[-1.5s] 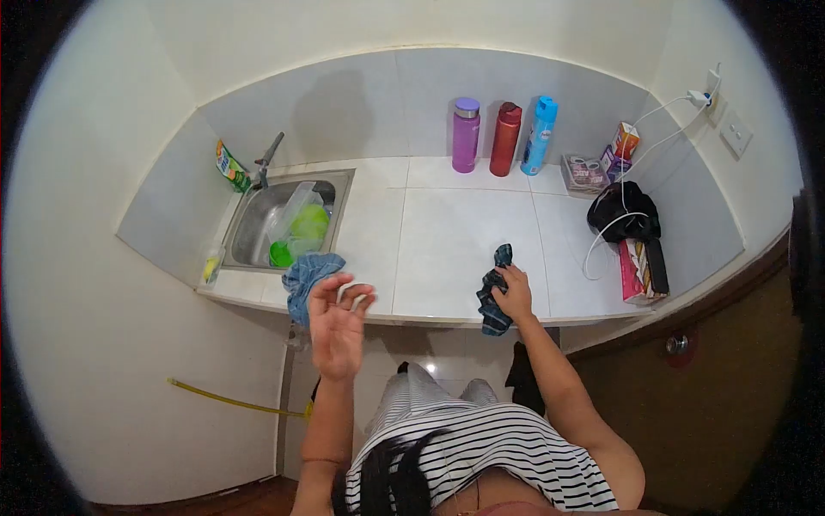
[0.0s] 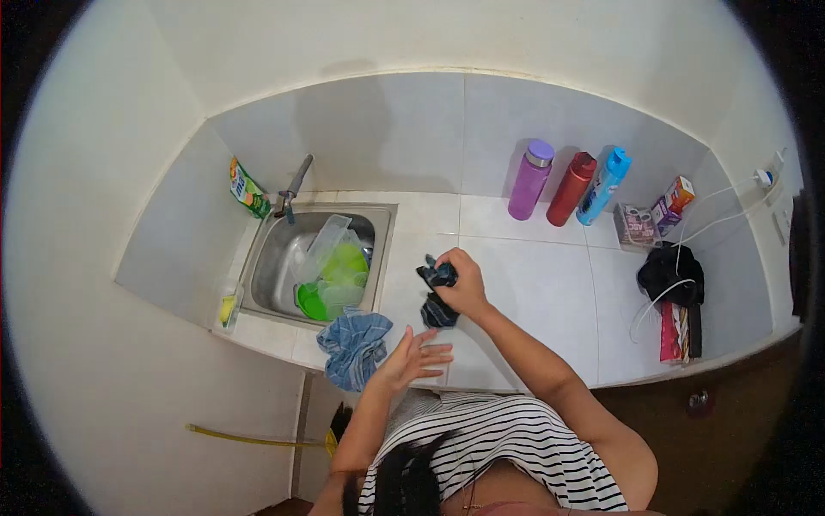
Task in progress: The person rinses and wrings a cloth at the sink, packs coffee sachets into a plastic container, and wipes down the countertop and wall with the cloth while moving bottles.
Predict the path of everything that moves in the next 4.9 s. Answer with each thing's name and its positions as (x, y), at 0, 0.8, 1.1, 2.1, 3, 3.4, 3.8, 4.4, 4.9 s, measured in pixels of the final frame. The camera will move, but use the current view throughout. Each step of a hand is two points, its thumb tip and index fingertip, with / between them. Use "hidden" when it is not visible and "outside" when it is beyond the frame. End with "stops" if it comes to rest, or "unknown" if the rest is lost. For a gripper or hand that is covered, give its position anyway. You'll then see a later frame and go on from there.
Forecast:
dark plaid cloth: (437, 294) (508, 321) (501, 290) hidden (442, 314) (519, 324) (538, 324) (548, 322) (546, 323)
blue spray can: (603, 186) (603, 186) (603, 186) (603, 186) (603, 186) (603, 186) (609, 178) (635, 182) (641, 183)
left hand: (408, 323)/(440, 331) (496, 281)/(511, 298) (458, 277)/(491, 284) (327, 248)/(329, 240) (434, 297)/(430, 291) (513, 308)/(512, 302) (534, 308)/(533, 302) (545, 306)/(544, 302) (543, 307)/(542, 302)
right hand: (438, 288)/(440, 271) (507, 283)/(494, 277) (505, 257)/(503, 271) (295, 201)/(301, 205) (559, 246)/(559, 240) (591, 232)/(607, 224) (590, 204)/(615, 197) (605, 207)/(628, 203) (597, 227)/(606, 209)

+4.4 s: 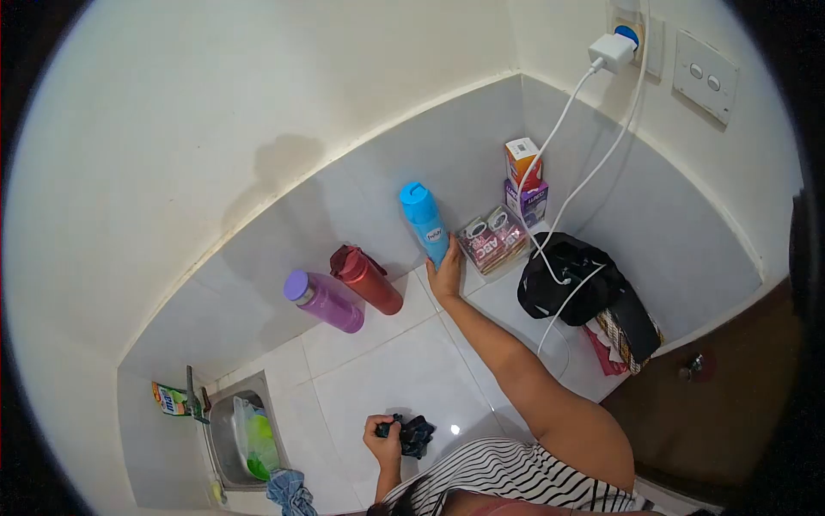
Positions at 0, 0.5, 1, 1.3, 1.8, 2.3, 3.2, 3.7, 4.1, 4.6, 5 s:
dark plaid cloth: (411, 435) (411, 436) (414, 434) (419, 433) (419, 433) (420, 434) (413, 434) (413, 434) (413, 434) (333, 400) (333, 435)
red bottle: (367, 280) (367, 280) (367, 280) (360, 274) (432, 266) (454, 251) (453, 259) stops
purple bottle: (325, 302) (325, 302) (325, 302) (325, 302) (325, 302) (325, 302) (337, 296) (414, 253) stops
left hand: (397, 425)/(391, 423) (396, 425)/(390, 423) (398, 421)/(393, 420) (404, 420)/(399, 419) (405, 421)/(400, 418) (405, 420)/(401, 419) (361, 305)/(331, 297) (434, 271)/(403, 256) (370, 356)/(347, 342) (335, 435)/(332, 423) (305, 431)/(297, 425)
right hand: (429, 261)/(453, 236) (437, 285)/(433, 260) (389, 301)/(402, 271) (361, 298)/(378, 263) (421, 291)/(450, 259) (440, 275)/(474, 248) (455, 343)/(457, 342) (454, 342)/(456, 341) (390, 414)/(391, 384) (324, 402)/(336, 381) (337, 462)/(342, 444)

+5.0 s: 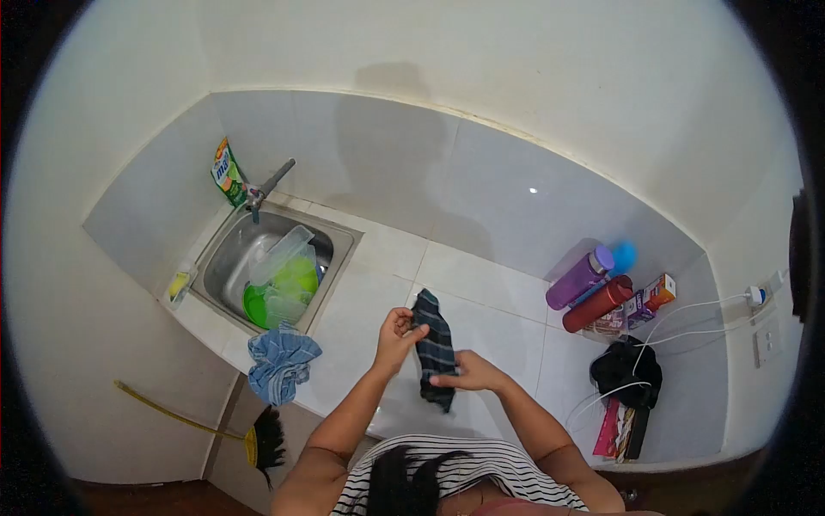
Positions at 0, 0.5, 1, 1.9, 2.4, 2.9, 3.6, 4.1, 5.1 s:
dark plaid cloth: (434, 348) (451, 321) (452, 150) (428, 216) (470, 238) (573, 207) (446, 249) (393, 268) (509, 304)
left hand: (426, 327)/(414, 314) (399, 310)/(394, 297) (367, 314)/(361, 308) (367, 314)/(365, 311) (375, 315)/(371, 316) (374, 313)/(370, 316) (375, 309)/(372, 312) (371, 305)/(365, 301) (375, 307)/(370, 304)
right hand: (434, 376)/(438, 362) (451, 301)/(478, 269) (446, 161)/(440, 138) (431, 222)/(414, 213) (472, 241)/(470, 235) (559, 196)/(596, 200) (442, 257)/(427, 242) (385, 278)/(375, 264) (501, 282)/(523, 274)

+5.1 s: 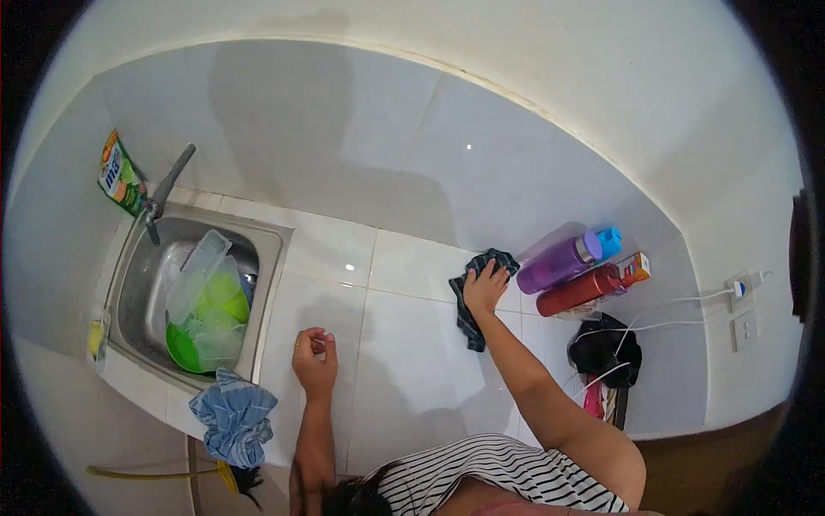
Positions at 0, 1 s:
dark plaid cloth: (478, 294) (386, 289)
right hand: (469, 272)/(493, 260) (376, 296)/(375, 265)

